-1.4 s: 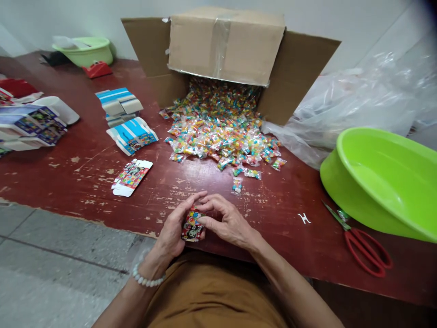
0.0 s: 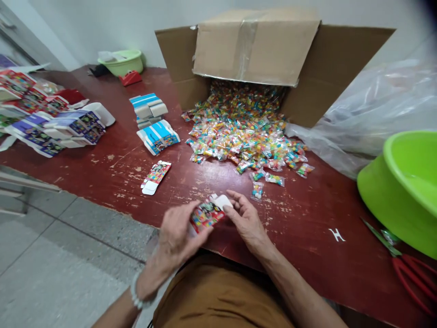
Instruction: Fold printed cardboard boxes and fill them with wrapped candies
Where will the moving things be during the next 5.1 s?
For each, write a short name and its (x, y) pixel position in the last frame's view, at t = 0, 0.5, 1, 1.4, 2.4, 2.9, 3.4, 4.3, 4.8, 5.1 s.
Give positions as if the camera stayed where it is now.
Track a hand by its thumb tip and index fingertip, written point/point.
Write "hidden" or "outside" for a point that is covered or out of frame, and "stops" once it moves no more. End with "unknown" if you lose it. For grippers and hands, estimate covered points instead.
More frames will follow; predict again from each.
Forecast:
colorful printed candy box: (207, 215) (217, 232) (216, 215) (223, 219) (220, 228) (221, 228) (222, 228) (220, 228) (218, 215) (215, 203)
clear packet of colorful candy: (257, 190) (257, 190) (257, 190) (257, 190) (257, 190) (257, 190) (257, 190) (257, 190) (259, 187) (241, 205)
left hand: (206, 224)/(198, 202) (231, 245)/(238, 247) (235, 224)/(229, 228) (225, 219)/(208, 198) (215, 202)/(228, 205) (220, 203)/(227, 203) (222, 206)/(229, 213) (218, 197)/(228, 196) (224, 213)/(214, 194) (215, 204)/(201, 197)
right hand: (224, 207)/(224, 195) (223, 211)/(217, 200) (225, 210)/(222, 213) (227, 205)/(228, 193) (223, 211)/(223, 210) (226, 212)/(229, 218) (228, 210)/(226, 212) (224, 215)/(218, 211) (255, 188)/(255, 179) (244, 195)/(246, 190)

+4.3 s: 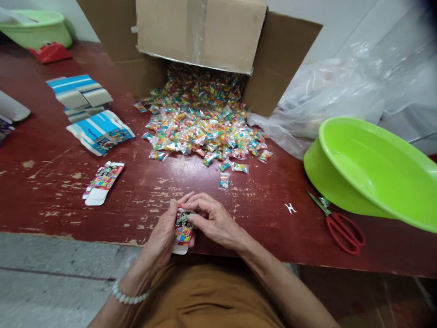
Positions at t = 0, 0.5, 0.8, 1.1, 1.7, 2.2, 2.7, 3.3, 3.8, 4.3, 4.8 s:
colorful printed candy box: (182, 229) (182, 215) (177, 203) (191, 220) (190, 215) (186, 223) (186, 224) (170, 227) hidden hidden hidden
colorful printed candy box: (105, 180) (105, 180) (105, 180) (105, 180) (105, 180) (105, 180) (105, 180) (105, 180) (105, 180) (112, 182) (128, 189)
clear packet of colorful candy: (224, 180) (225, 178) (204, 200) (199, 197) hidden hidden hidden hidden hidden hidden hidden
left hand: (179, 196)/(193, 193) (188, 211)/(178, 193) (176, 204)/(161, 199) (196, 235)/(196, 210) (202, 222)/(200, 202) (191, 200)/(198, 205) (183, 193)/(206, 199) (170, 203)/(181, 196) (84, 215)/(64, 205) (116, 189)/(102, 186) (138, 202)/(120, 186)
right hand: (187, 214)/(179, 212) (221, 180)/(221, 170) (207, 189)/(210, 184) (201, 187)/(203, 185) (198, 194)/(193, 194) (193, 208)/(196, 205) (185, 208)/(188, 206) (185, 220)/(184, 200) (199, 207)/(197, 200) (199, 207)/(196, 204) (192, 207)/(193, 195)

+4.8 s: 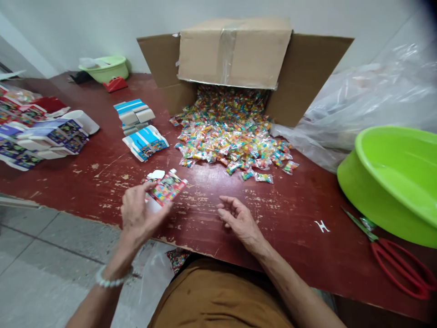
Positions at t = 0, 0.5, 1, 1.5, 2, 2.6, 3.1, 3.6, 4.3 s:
colorful printed candy box: (166, 190) (212, 226) (215, 223) (219, 219) (214, 220) (219, 229) (214, 223) (224, 231) (223, 237)
left hand: (171, 202)/(158, 187) (215, 238)/(227, 236) (210, 227)/(210, 206) (203, 225)/(207, 206) (231, 234)/(230, 218) (228, 234)/(235, 229) (227, 235)/(226, 219) (229, 251)/(235, 247) (216, 226)/(234, 254)
right hand: (217, 211)/(218, 200) (218, 214)/(216, 206) (229, 213)/(227, 201) (233, 215)/(227, 198) (235, 202)/(230, 192) (221, 223)/(215, 214) (221, 225)/(227, 199) (231, 218)/(231, 221) (236, 223)/(235, 231)

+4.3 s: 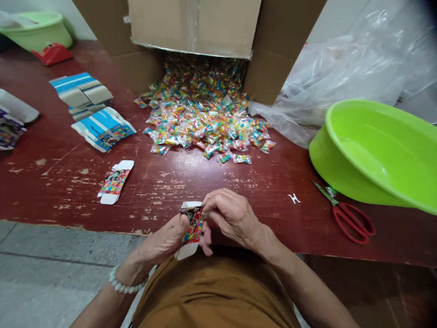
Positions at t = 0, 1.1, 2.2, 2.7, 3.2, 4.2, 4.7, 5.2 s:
colorful printed candy box: (191, 225) (195, 237) (194, 211) (197, 214) (196, 223) (193, 225) (191, 225) (197, 223)
left hand: (187, 215)/(209, 239) (199, 217)/(217, 226) (210, 213)/(210, 207) (201, 209)/(181, 195) (192, 207)/(193, 208) (194, 203)/(198, 199) (188, 195)/(201, 197) (191, 195)/(207, 195)
right hand: (208, 209)/(208, 217) (212, 227)/(199, 208) (202, 200)/(204, 192) (201, 202)/(205, 193) (199, 204)/(203, 191) (200, 209)/(198, 210) (196, 214)/(196, 213) (198, 207)/(201, 209)

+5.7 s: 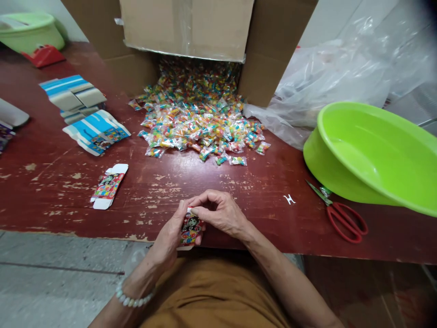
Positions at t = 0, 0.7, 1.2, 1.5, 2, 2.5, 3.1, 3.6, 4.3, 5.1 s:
colorful printed candy box: (190, 229) (195, 235) (193, 258) (175, 255) (189, 239) (188, 230) (180, 235) (175, 234) (108, 269) hidden
clear packet of colorful candy: (238, 160) (238, 160) (236, 168) (195, 237) (190, 225) hidden hidden hidden hidden hidden
left hand: (188, 200)/(203, 199) (195, 204)/(200, 198) (188, 249)/(192, 230) (172, 257)/(170, 241) (193, 251)/(200, 225) (192, 217)/(198, 210) (176, 201)/(196, 203) (174, 203)/(194, 201) (103, 253)/(118, 243) (115, 190)/(99, 182)
right hand: (190, 211)/(191, 212) (194, 210)/(187, 207) (232, 169)/(236, 168) (204, 224)/(201, 221) (195, 215)/(190, 215) (203, 209)/(197, 204) (189, 222)/(186, 222) (179, 217)/(186, 221) (190, 210)/(189, 205) (191, 208)/(189, 209)

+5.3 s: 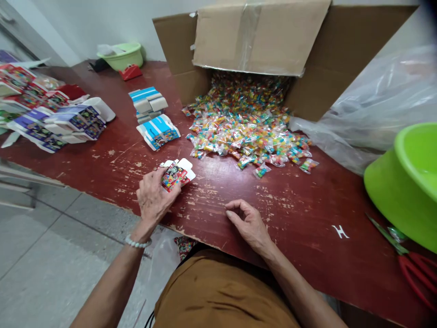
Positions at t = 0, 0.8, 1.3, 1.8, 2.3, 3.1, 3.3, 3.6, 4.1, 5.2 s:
colorful printed candy box: (173, 176) (221, 227) (223, 215) (227, 226) (213, 230) (217, 222) (221, 223) (221, 226) (220, 261) (211, 235)
colorful printed candy box: (183, 178) (175, 183) stops
clear packet of colorful candy: (262, 170) (262, 170) (262, 170) (262, 170) (262, 170) (262, 170) (262, 170) (262, 170) (262, 171) (221, 215)
left hand: (179, 184)/(170, 170) (232, 247)/(239, 247) (235, 218)/(233, 215) (226, 211)/(221, 205) (215, 206)/(219, 203) (214, 197)/(227, 225) (220, 197)/(231, 227) (219, 194)/(233, 221) (228, 236)/(232, 232) (207, 244)/(210, 224)
right hand: (228, 211)/(226, 209) (226, 215)/(220, 200) (231, 206)/(232, 196) (233, 204)/(231, 205) (225, 210)/(223, 215) (223, 208)/(221, 213) (226, 205)/(224, 209) (227, 210)/(220, 212) (260, 172)/(261, 166) (220, 204)/(224, 206)

